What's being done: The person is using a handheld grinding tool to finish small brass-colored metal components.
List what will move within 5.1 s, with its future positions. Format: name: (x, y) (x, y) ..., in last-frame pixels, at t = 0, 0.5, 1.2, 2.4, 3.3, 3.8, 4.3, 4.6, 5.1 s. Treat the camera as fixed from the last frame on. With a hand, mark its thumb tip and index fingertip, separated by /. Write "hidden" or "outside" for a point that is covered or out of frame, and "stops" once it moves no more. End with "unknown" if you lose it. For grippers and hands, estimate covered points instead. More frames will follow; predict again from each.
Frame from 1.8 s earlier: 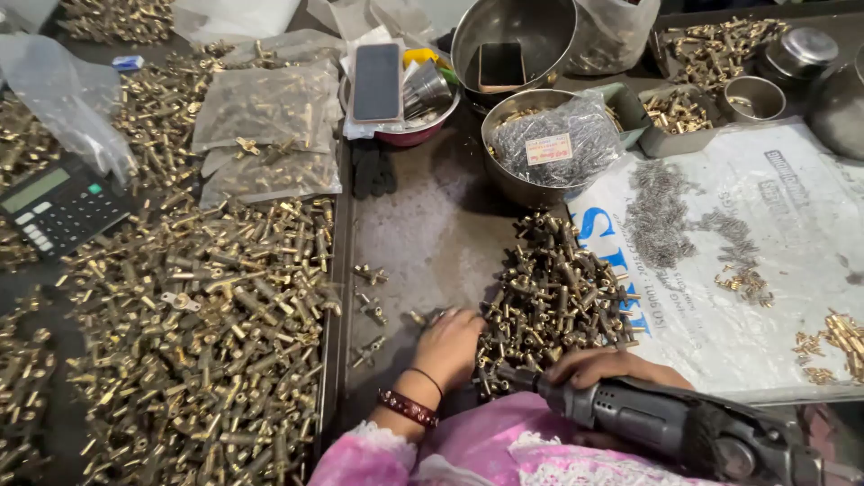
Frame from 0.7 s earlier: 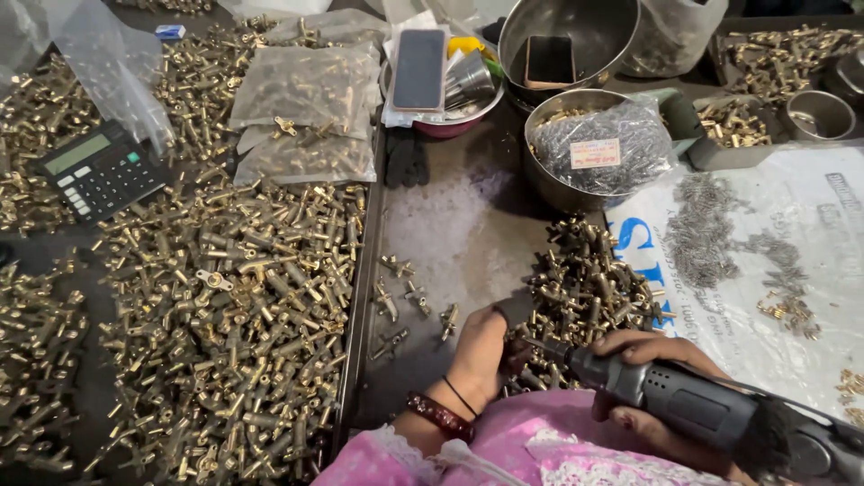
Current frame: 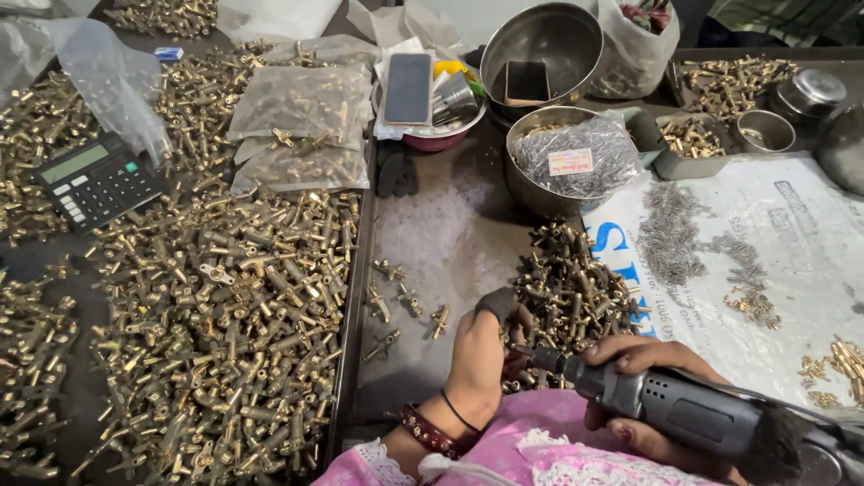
gray handheld grinder: (691, 412) (691, 411) (668, 389) (697, 417) (654, 373) (663, 370) (684, 408) (693, 428) (669, 417)
brass valve piece: (389, 270) (389, 270) (389, 270) (446, 248) (425, 257) (415, 261) stops
brass valve piece: (440, 321) (440, 321) (440, 321) (440, 321) (440, 321) (440, 321) (440, 321) (462, 322) (470, 310)
brass valve piece: (409, 300) (409, 300) (409, 300) hidden (454, 279) (418, 294) stops
left hand: (500, 291)/(523, 324) (495, 303)/(520, 304) (396, 299)/(388, 299) (437, 267)/(447, 237) (450, 277)/(464, 261) (390, 332)/(387, 325) (438, 333)/(433, 319) (434, 331)/(435, 325) (439, 312)/(456, 316)
right hand: (619, 429)/(622, 372) (614, 420)/(616, 368) (606, 401)/(610, 353) (621, 417)/(639, 369) (588, 389)/(599, 340) (639, 384)/(646, 335) (642, 414)/(651, 364) (624, 431)/(636, 382) (602, 414)/(619, 371)

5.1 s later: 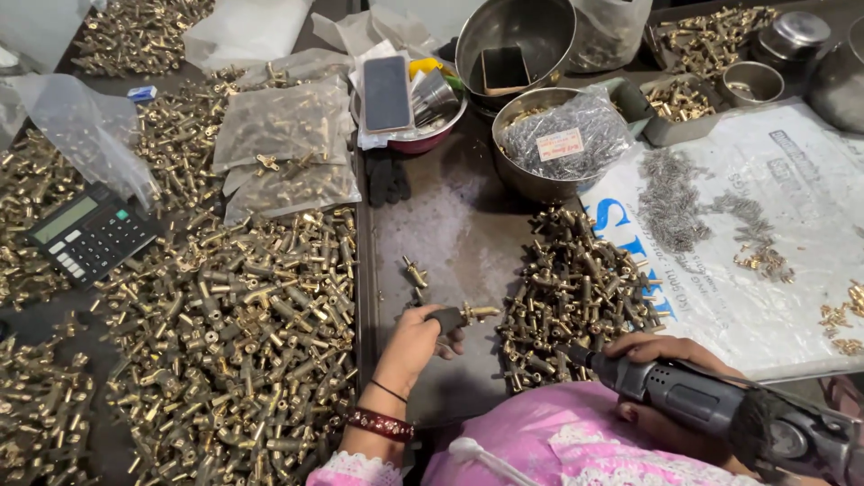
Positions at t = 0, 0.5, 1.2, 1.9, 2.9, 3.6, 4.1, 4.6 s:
gray handheld grinder: (691, 397) (673, 355) (695, 375) (751, 396) (838, 381) (782, 360) (823, 389) (805, 399)
brass valve piece: (475, 313) (439, 272) stops
brass valve piece: (417, 298) (417, 298) (425, 303) (452, 340) (473, 284) stops
brass valve piece: hidden hidden hidden hidden (415, 299) (468, 282) (421, 309) hidden
left hand: (445, 319)/(462, 321) (397, 305)/(397, 285) (425, 326)/(406, 314) (456, 354)/(438, 317) (414, 311)/(406, 294) (463, 296)/(471, 263) (413, 325)/(421, 296) (285, 309)/(221, 283)
right hand: (623, 402)/(633, 356) (640, 368)/(647, 323) (698, 374)/(704, 332) (684, 408)/(689, 360) (769, 382)/(787, 338) (729, 373)/(733, 330) (759, 395)/(772, 348) (736, 411)/(744, 362)

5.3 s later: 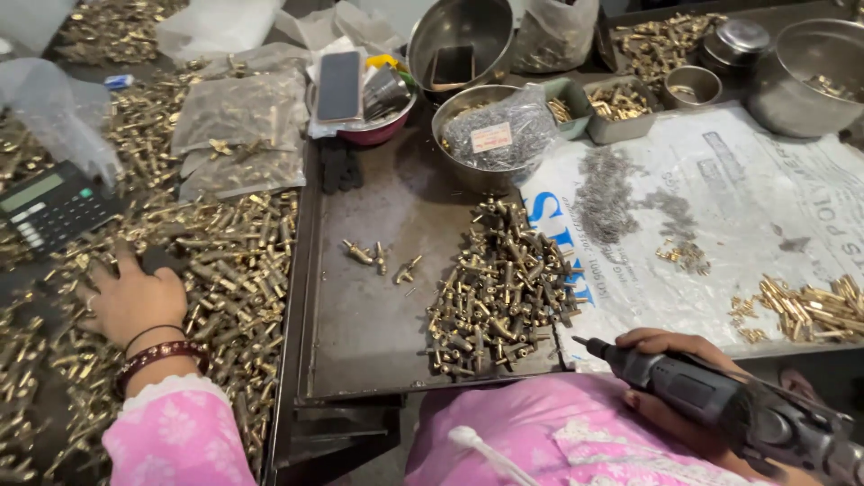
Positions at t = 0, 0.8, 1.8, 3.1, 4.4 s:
gray handheld grinder: (691, 389) (666, 368) (693, 370) (553, 352) (557, 346)
left hand: (160, 272)/(118, 242) (255, 258)/(223, 222) (369, 296)/(370, 272) (401, 331)/(419, 315) (405, 278)/(432, 306)
right hand: (635, 397)/(641, 350) (616, 377)/(626, 334) (631, 380)/(636, 334) (495, 361)/(498, 320) (508, 374)/(507, 319)

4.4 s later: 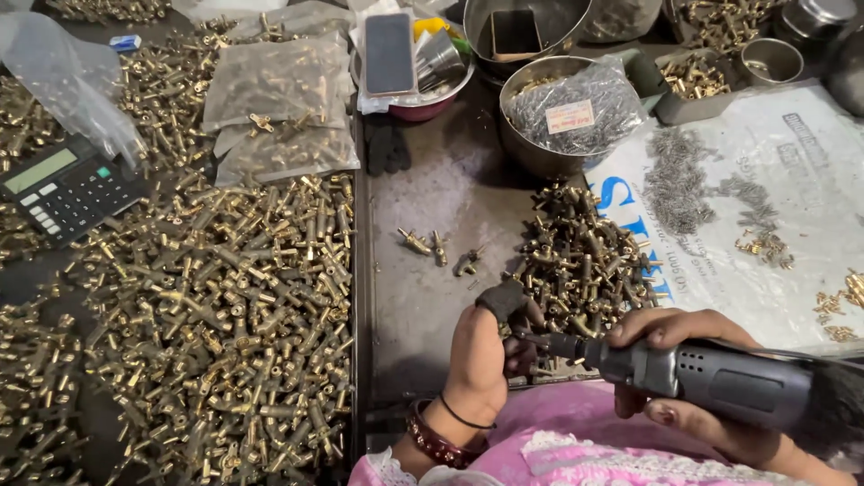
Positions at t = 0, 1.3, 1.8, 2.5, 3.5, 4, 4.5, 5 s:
gray handheld grinder: (729, 381) (731, 428) (790, 407) (785, 353) (847, 326) (822, 309) (811, 284) (815, 331)
brass valve piece: hidden hidden hidden (493, 288) (602, 316) (599, 320) hidden hidden
left hand: (502, 288)/(534, 319) (355, 264)/(343, 250) (485, 312)/(481, 305) (495, 306)/(481, 289) (582, 264)/(623, 305) (588, 275)/(617, 290) (415, 265)/(405, 272) (480, 360)/(489, 332)
right hand: (656, 407)/(656, 346) (650, 444)/(658, 390) (707, 421)/(711, 368) (716, 381)/(709, 334) (777, 361)/(769, 307) (852, 306)/(835, 248) (765, 315)/(743, 262) (746, 362)/(744, 308)

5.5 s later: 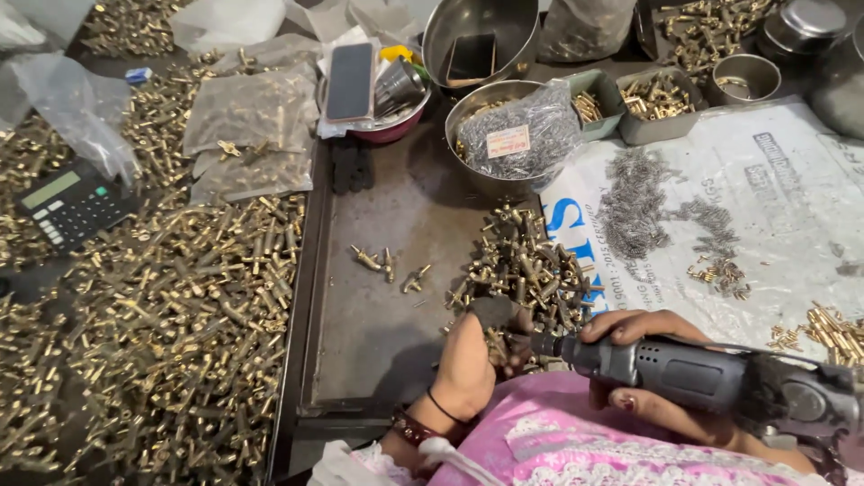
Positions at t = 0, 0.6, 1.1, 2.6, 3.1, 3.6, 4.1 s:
gray handheld grinder: (684, 373) (700, 363) (738, 443) (685, 398) (657, 356) (703, 378) (704, 360)
brass valve piece: (501, 342) (494, 335) (504, 369) hidden hidden hidden hidden
brass valve piece: hidden hidden hidden hidden (479, 338) (499, 343) (501, 355)
left hand: (496, 303)/(518, 325) (485, 293)/(526, 319) (509, 325)/(542, 352) (443, 312)/(439, 297) (469, 311)/(476, 309) (478, 291)/(515, 330) (485, 312)/(517, 324)
right hand: (622, 397)/(619, 340) (642, 393)/(631, 337) (650, 464)/(653, 409) (617, 422)/(616, 367) (595, 384)/(594, 332) (637, 408)/(632, 351) (655, 391)/(634, 327)

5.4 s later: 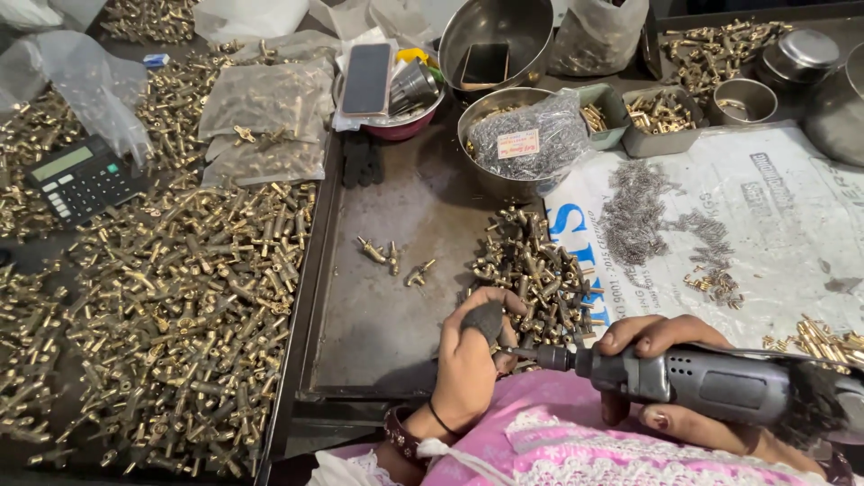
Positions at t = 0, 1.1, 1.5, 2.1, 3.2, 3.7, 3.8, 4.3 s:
gray handheld grinder: (715, 382) (675, 324) (687, 337) (697, 364) (700, 367) (679, 364) (650, 354) (675, 327)
brass valve piece: (499, 346) (501, 337) (508, 338) (494, 337) (498, 355) (482, 335) hidden hidden
left hand: (489, 311)/(519, 309) (481, 318)/(506, 297) (492, 314)/(512, 304) (480, 287)/(517, 301) (482, 328)/(510, 312) (466, 301)/(492, 300) (489, 307)/(510, 296) (651, 361)/(624, 313)
right hand: (646, 408)/(642, 350) (647, 339)/(619, 303) (645, 358)/(621, 310) (634, 399)/(630, 336) (652, 395)/(633, 330) (623, 390)/(611, 330) (600, 381)/(591, 329) (607, 332)/(595, 311)

